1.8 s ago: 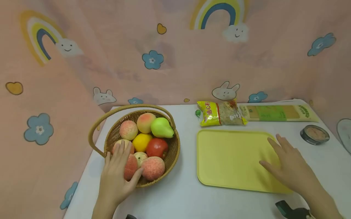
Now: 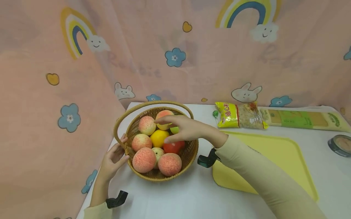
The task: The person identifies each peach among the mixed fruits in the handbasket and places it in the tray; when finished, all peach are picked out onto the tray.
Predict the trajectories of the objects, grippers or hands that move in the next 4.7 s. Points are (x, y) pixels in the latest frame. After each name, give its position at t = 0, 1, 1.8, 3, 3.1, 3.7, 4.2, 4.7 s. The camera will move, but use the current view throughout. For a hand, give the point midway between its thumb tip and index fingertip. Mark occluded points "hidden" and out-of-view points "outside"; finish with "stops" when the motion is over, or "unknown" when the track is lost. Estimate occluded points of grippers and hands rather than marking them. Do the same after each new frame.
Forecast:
pink speckled peach: (144, 160) (144, 160) (144, 160) (165, 144) (171, 144) (216, 137) (232, 138) (232, 139)
right hand: (165, 132) (147, 151) (149, 159) (170, 142) (176, 141) (222, 135) (237, 135) (237, 136)

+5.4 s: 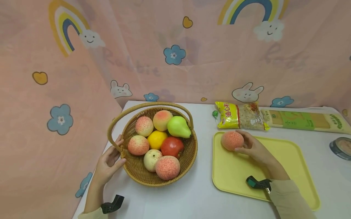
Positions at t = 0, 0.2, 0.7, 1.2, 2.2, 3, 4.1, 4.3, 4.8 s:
right hand: (239, 138) (242, 136) (238, 135) (206, 138) (148, 127) (143, 143) stops

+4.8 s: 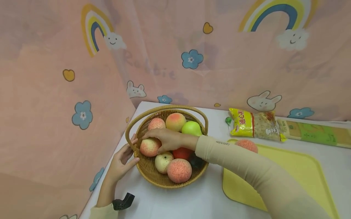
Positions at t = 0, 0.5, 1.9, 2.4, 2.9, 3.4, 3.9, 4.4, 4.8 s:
pink and pale yellow peach: (150, 147) (150, 142) (199, 145) (241, 147) (271, 148) (278, 152) stops
right hand: (155, 145) (155, 141) (204, 142) (247, 145) (276, 146) (282, 148) (284, 148) (283, 149) (283, 151)

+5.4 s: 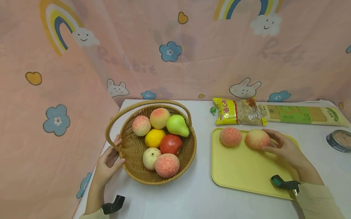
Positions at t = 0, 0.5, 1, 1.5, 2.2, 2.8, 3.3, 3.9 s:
pink and pale yellow peach: (258, 140) (259, 140) (260, 142) (260, 143) (263, 145) stops
right hand: (265, 138) (267, 138) (265, 139) (264, 140) (265, 139) (269, 138) (273, 134) (233, 141)

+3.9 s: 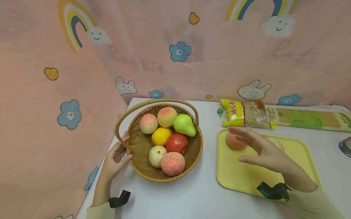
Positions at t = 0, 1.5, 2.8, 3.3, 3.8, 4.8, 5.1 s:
pink speckled peach: (149, 123) (148, 123) (146, 126) (145, 127) (143, 130) (142, 133) (142, 129)
right hand: (240, 143) (151, 118) (150, 123) (149, 124) (147, 127) (145, 131) (146, 128)

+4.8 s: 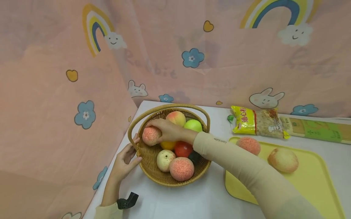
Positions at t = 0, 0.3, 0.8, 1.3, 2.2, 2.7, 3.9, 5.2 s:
pink speckled peach: (152, 136) (152, 133) (159, 139) (202, 144) (287, 158) (320, 159) (316, 165) (315, 166)
right hand: (155, 134) (157, 132) (163, 137) (208, 143) (294, 158) (328, 156) (327, 163) (221, 154)

